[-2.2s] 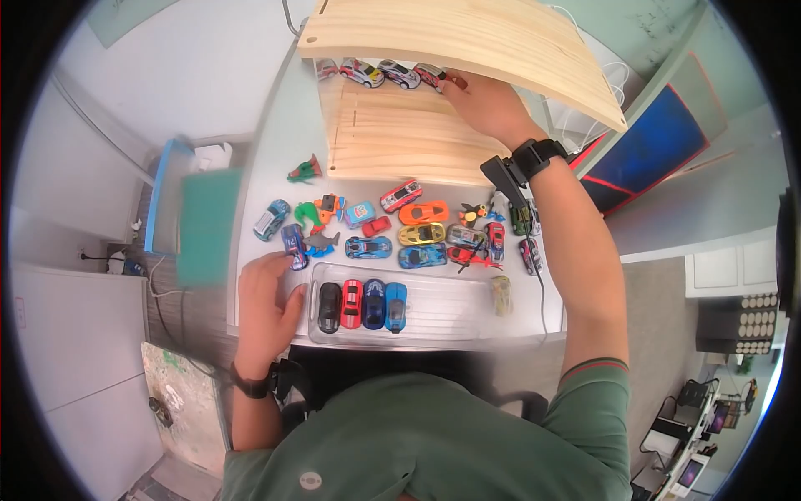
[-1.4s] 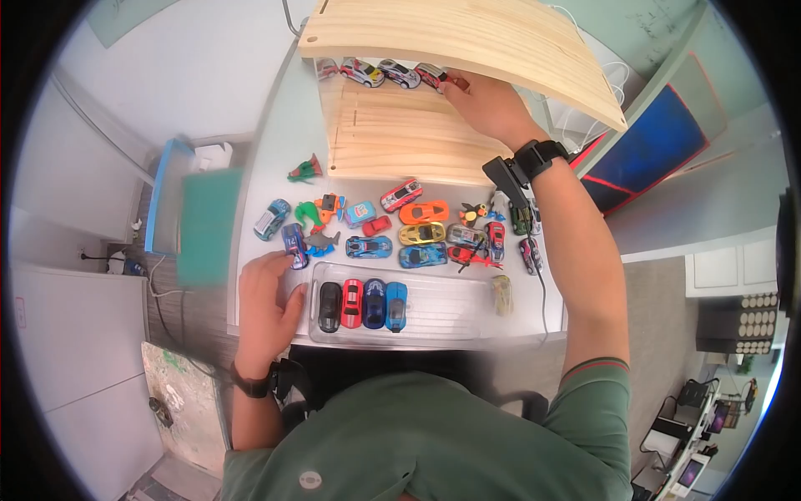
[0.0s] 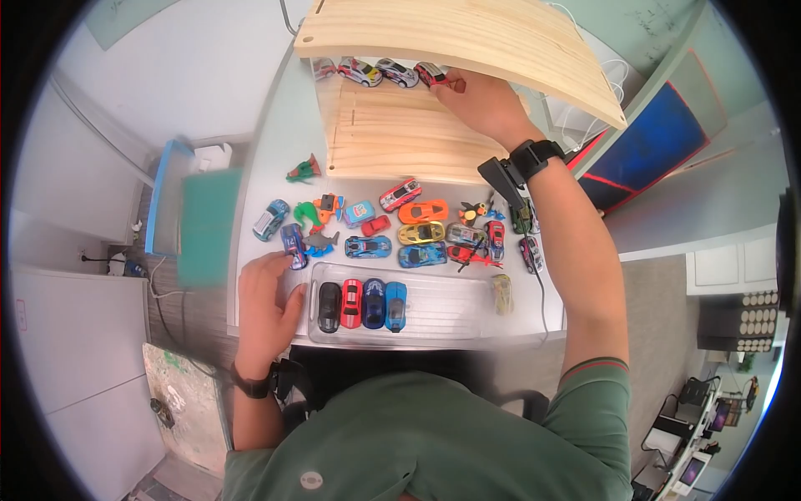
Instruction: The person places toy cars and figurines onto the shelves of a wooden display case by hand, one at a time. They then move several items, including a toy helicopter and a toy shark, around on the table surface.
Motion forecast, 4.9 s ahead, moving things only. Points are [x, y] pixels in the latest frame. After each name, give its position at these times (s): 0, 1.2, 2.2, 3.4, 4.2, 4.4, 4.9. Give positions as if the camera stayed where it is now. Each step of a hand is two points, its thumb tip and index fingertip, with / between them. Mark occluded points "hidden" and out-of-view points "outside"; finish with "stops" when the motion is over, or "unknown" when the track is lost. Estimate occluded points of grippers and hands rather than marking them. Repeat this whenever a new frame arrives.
right hand: [435, 92]/[451, 90] [433, 93]/[449, 88] [533, 232]/[535, 224] [541, 257]/[545, 247] [533, 271]/[543, 254] stops

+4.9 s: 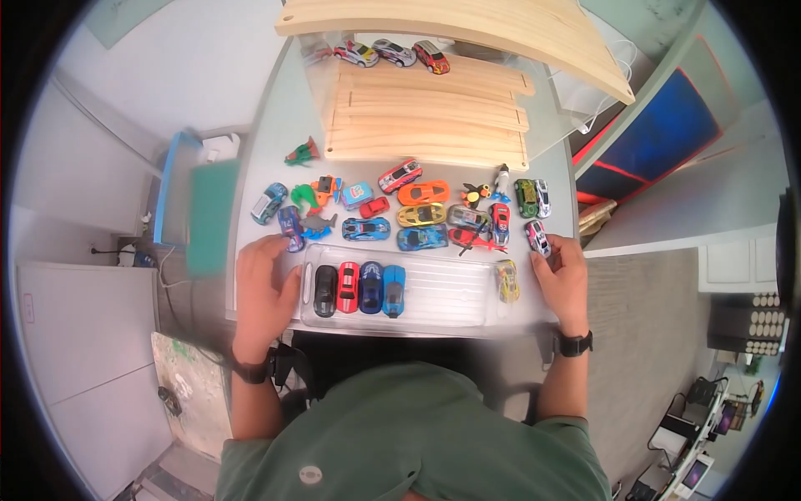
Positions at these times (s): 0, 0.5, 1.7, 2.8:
white and pink toy car: [538, 238] [545, 236] [512, 168] hidden
right hand: [536, 257]/[547, 241] [543, 256]/[552, 239] [511, 194]/[523, 168] unknown

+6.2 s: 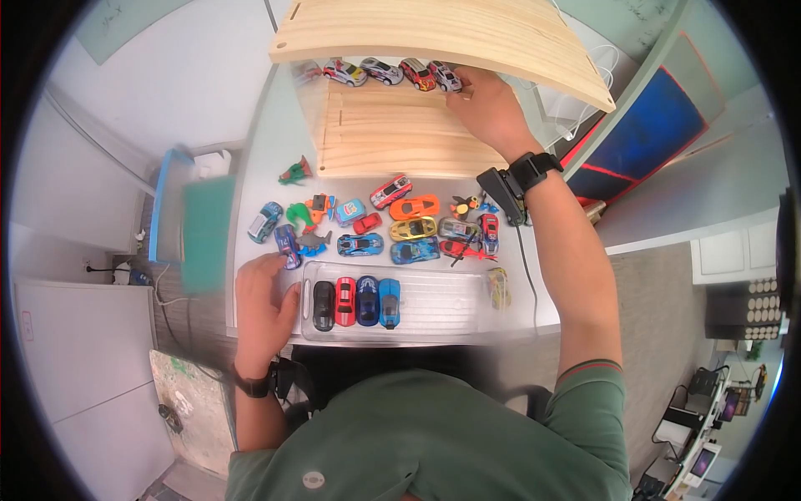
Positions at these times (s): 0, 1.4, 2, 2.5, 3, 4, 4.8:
white and black toy car: hidden hidden [532, 206] [533, 205] [532, 203] [527, 186] [475, 77]
right hand: [450, 96]/[457, 75] [468, 110]/[478, 85] [537, 217]/[542, 206] [529, 220]/[542, 199] [531, 216]/[538, 200] [529, 210]/[537, 191] [477, 86]/[487, 82]

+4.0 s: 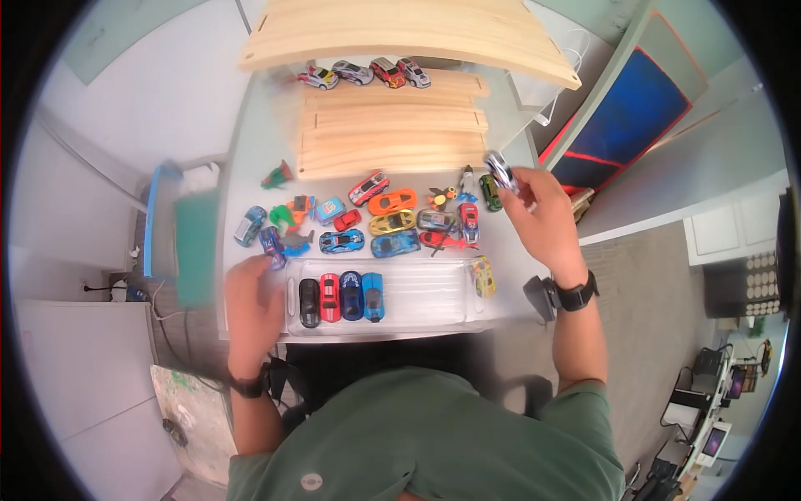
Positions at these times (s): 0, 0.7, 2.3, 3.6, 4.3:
white and black toy car: [499, 170] [444, 71] [435, 72] stops
right hand: [504, 194]/[511, 176] [446, 79]/[457, 74] [446, 83]/[449, 71] [445, 91]/[453, 71] [485, 178]/[486, 153]

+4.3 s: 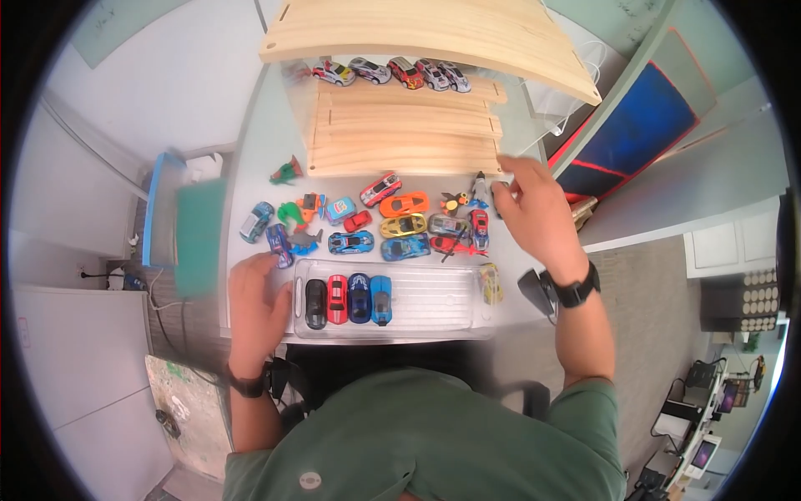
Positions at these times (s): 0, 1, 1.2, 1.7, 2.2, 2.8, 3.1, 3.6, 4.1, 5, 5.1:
red and blue toy car: [479, 228] [479, 228] [479, 228] [480, 231] [492, 237] [514, 236] [515, 237] [519, 238] [517, 241] [485, 78] [484, 78]
right hand: [500, 186]/[502, 162] [504, 268]/[509, 249] [504, 252]/[494, 225] [499, 244]/[484, 218] [504, 255]/[513, 233] [532, 247]/[521, 224] [523, 253]/[510, 236] [521, 259]/[533, 246] [521, 258]/[531, 247] [486, 86]/[504, 88] [485, 85]/[503, 87]

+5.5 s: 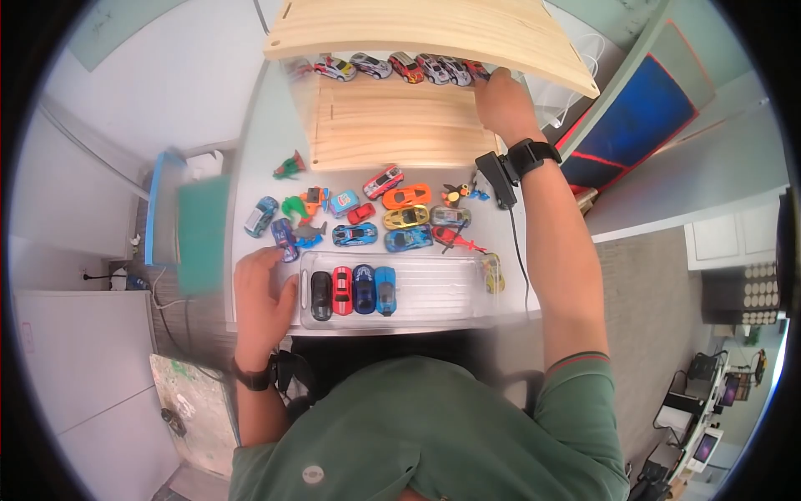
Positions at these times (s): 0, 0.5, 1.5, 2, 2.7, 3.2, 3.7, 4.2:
red and blue toy car: [478, 73] [479, 75] [492, 76] [524, 203] [527, 243] [537, 216] [538, 222] [493, 87]
right hand: [475, 78]/[495, 85] [480, 88]/[496, 91] [487, 90]/[504, 94] [539, 222]/[542, 198] [536, 250]/[553, 246] [524, 244]/[547, 242] [536, 234]/[548, 232] [487, 104]/[501, 103]

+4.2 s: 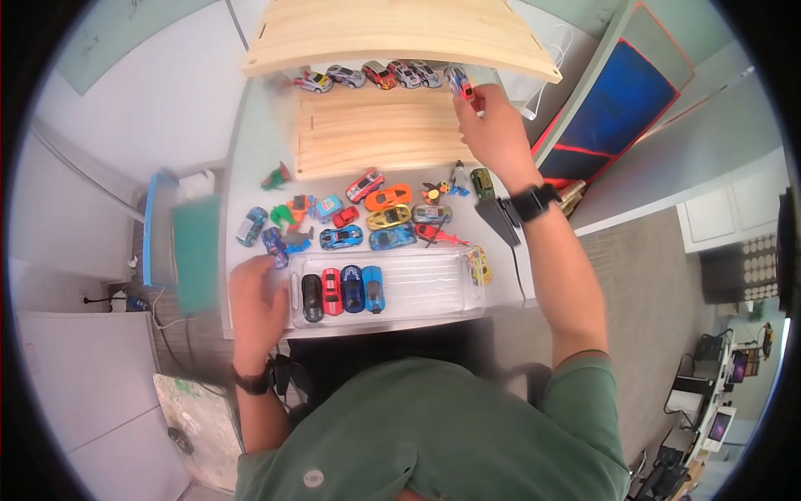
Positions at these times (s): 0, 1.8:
right hand: [456, 102]/[471, 99] [453, 84]/[464, 88]

